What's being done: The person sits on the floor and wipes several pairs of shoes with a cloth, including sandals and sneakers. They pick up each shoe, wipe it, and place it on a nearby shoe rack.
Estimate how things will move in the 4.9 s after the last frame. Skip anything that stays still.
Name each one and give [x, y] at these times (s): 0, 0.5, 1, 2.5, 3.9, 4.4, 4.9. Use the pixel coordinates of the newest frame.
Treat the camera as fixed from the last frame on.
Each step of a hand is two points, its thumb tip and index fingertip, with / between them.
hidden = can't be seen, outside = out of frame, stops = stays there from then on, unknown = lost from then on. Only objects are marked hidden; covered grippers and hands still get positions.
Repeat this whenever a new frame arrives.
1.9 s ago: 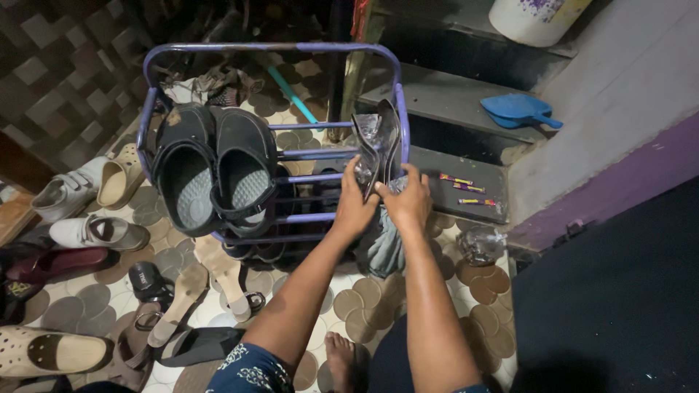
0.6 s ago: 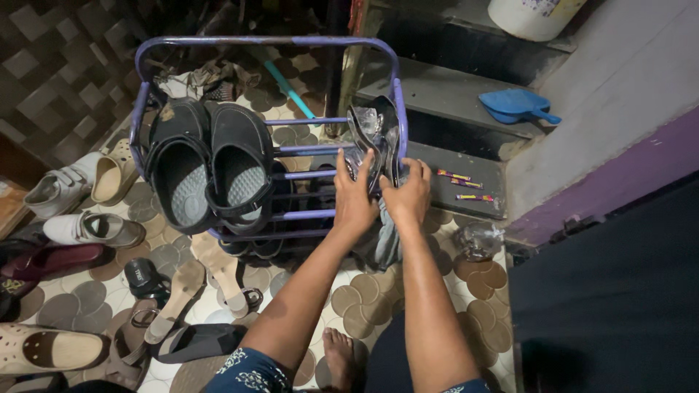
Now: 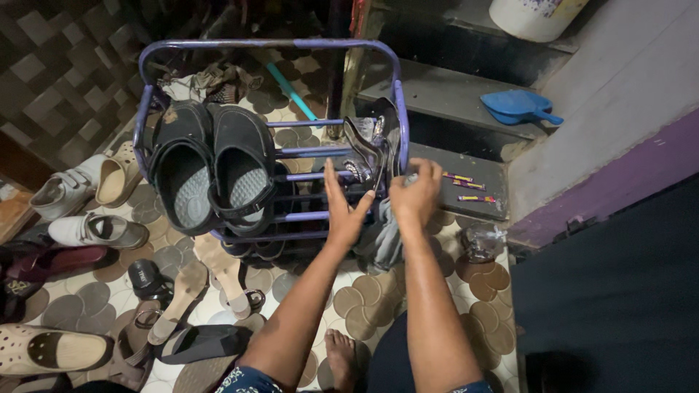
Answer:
grey cloth: [382, 235] [325, 239] [135, 248] [190, 244] [200, 319] [156, 244] [117, 269]
black sandal with cream insole and rhinestone straps: [226, 275] [226, 275] [226, 275] [166, 294] [52, 348] [16, 329] [87, 346]
left hand: [374, 192]/[327, 157] [326, 249]/[315, 216] [142, 257]/[136, 226] [133, 274]/[149, 275] outside/[104, 247] outside/[64, 242] [64, 268]/[116, 238]
right hand: [404, 176]/[413, 161] [319, 176]/[325, 168] [157, 298]/[103, 243] [208, 240]/[196, 205] [141, 290]/[134, 292] [160, 235]/[176, 196] [98, 311]/[90, 284]

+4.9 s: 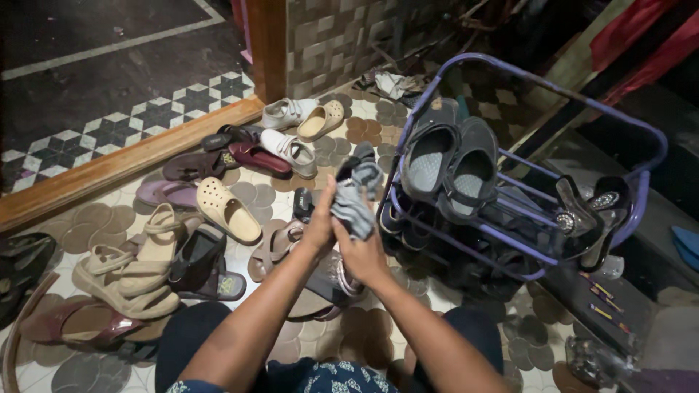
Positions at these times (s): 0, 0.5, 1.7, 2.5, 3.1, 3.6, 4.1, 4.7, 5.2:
grey cloth: [357, 199] [338, 215] [362, 213] [327, 256] [324, 248] [328, 261] [368, 197] [365, 274] [366, 245]
black sandal with cream insole and rhinestone straps: [347, 240] [333, 222] [328, 228] [272, 179] [289, 184] [286, 182] [344, 237] [329, 219] [344, 208]
left hand: [328, 178]/[357, 177] [302, 168]/[333, 171] [318, 172]/[343, 174] [218, 143]/[267, 130] [242, 150]/[279, 138] [243, 144]/[283, 132] [345, 179]/[350, 157] [298, 158]/[346, 163] [319, 165]/[323, 169]
right hand: [332, 219]/[336, 198] [345, 234]/[337, 218] [373, 212]/[367, 202] [333, 247]/[328, 228] [324, 261]/[324, 232] [349, 268]/[330, 251] [368, 222]/[366, 196] [344, 241]/[331, 238] [341, 232]/[346, 235]

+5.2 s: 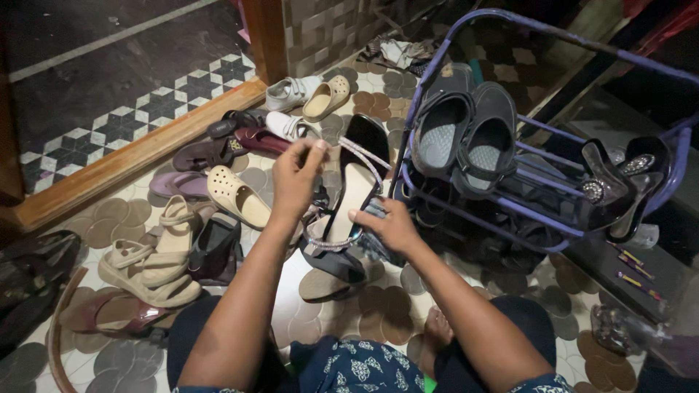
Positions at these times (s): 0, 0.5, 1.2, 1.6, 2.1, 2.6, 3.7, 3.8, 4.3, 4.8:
grey cloth: [377, 227] [431, 224] [433, 204] [434, 195] [359, 187] [391, 185] [426, 177] [454, 152] [370, 213] [389, 212]
black sandal with cream insole and rhinestone straps: [352, 191] [360, 176] [357, 162] [352, 166] [342, 189] [343, 180] [338, 175] [336, 172] [346, 167] [362, 167]
left hand: [323, 146]/[328, 151] [327, 145]/[345, 140] [331, 162]/[343, 140] [333, 159]/[350, 156] [347, 173]/[350, 163] [312, 154]/[336, 156] [296, 149]/[333, 146] [286, 146]/[324, 141] [282, 149]/[324, 138] [299, 141]/[337, 143]
right hand: [351, 216]/[356, 217] [372, 197]/[387, 190] [386, 201]/[393, 191] [385, 206]/[389, 188] [360, 210]/[351, 180] [391, 200]/[386, 177] [436, 187]/[430, 161] [442, 183]/[437, 159] [374, 217]/[382, 182] [394, 195]/[400, 173]

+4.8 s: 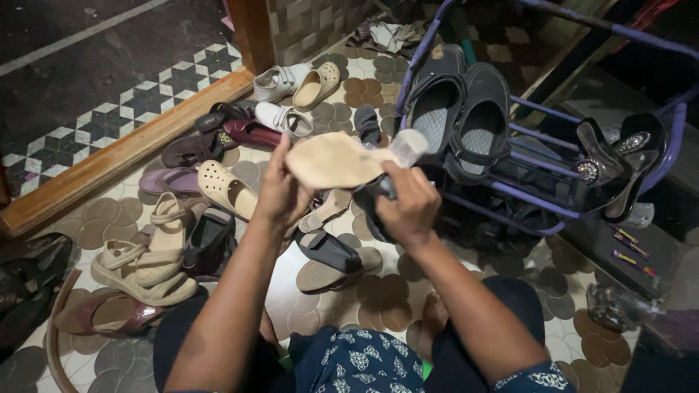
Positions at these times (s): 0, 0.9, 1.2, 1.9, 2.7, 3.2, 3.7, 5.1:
grey cloth: [377, 205] [391, 210] [384, 209] [388, 158] [374, 183] [391, 193] [361, 220] [378, 219]
black sandal with cream insole and rhinestone straps: [347, 160] [407, 133] [381, 139] [360, 174] [353, 196] [337, 161] [343, 159] [353, 166]
left hand: [281, 137]/[321, 137] [355, 210]/[349, 167] [346, 201]/[338, 172] [346, 206]/[336, 171] [327, 235]/[330, 191] [319, 207]/[304, 169] [327, 205]/[312, 168] [320, 201]/[325, 175]
right hand: [381, 187]/[386, 165] [407, 157]/[393, 161] [389, 172]/[378, 170] [382, 174]/[391, 149] [365, 181]/[375, 162] [373, 196]/[382, 179] [350, 184]/[356, 173] [362, 180]/[367, 171]

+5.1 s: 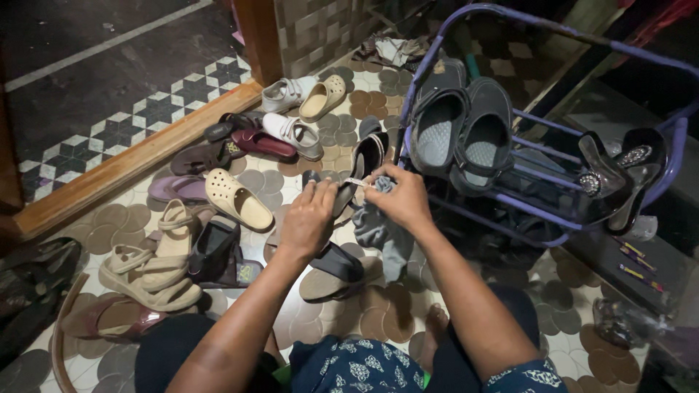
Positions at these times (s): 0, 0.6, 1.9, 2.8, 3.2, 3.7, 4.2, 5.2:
grey cloth: [382, 227] [466, 259] [447, 261] [373, 237] [373, 238] [376, 228] [356, 225] [350, 247]
black sandal with cream insole and rhinestone straps: [358, 175] [441, 144] [537, 164] stops
black sandal with cream insole and rhinestone straps: [337, 219] [337, 219] [337, 219] [327, 221] [330, 219] [341, 202] [344, 139] [357, 190]
left hand: [326, 208]/[331, 183] [429, 203]/[402, 160] [398, 248]/[404, 238] [305, 218]/[311, 222] [307, 205]/[310, 210] [328, 197]/[332, 197] [309, 135]/[329, 127] [299, 167]/[299, 178]
right hand: [367, 189]/[372, 180] [462, 206]/[469, 192] [434, 228]/[441, 213] [373, 233]/[378, 220] [375, 234]/[378, 219] [379, 218]/[384, 205] [345, 195]/[376, 155] [348, 235]/[334, 205]

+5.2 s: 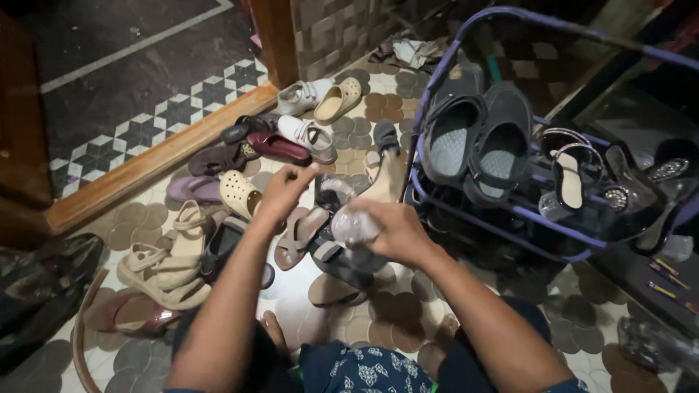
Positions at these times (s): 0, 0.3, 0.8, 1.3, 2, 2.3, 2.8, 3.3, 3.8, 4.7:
grey cloth: [366, 253] [418, 240] [378, 239] [373, 259] [379, 146] [373, 183] [378, 180] [395, 200] [353, 200] [352, 190]
black sandal with cream insole and rhinestone straps: [374, 196] [359, 190] [346, 191] [309, 177] [344, 224] [342, 234] [360, 243] [349, 216] [358, 216] [342, 182]
left hand: [316, 170]/[315, 180] [329, 193]/[356, 204] [329, 195]/[357, 205] [311, 176]/[315, 181] [352, 222]/[343, 216] [355, 229]/[345, 225] [364, 238]/[352, 233] [351, 216]/[341, 212] [358, 216]/[349, 207] [349, 203]/[345, 189]
right hand: [364, 241]/[350, 210] [347, 258]/[327, 249] [331, 264]/[313, 258] [382, 250]/[384, 215] [402, 186]/[397, 162] [385, 198]/[374, 183] [385, 190]/[387, 175] [403, 180]/[409, 166] [359, 197]/[361, 166] [365, 209]/[343, 186]

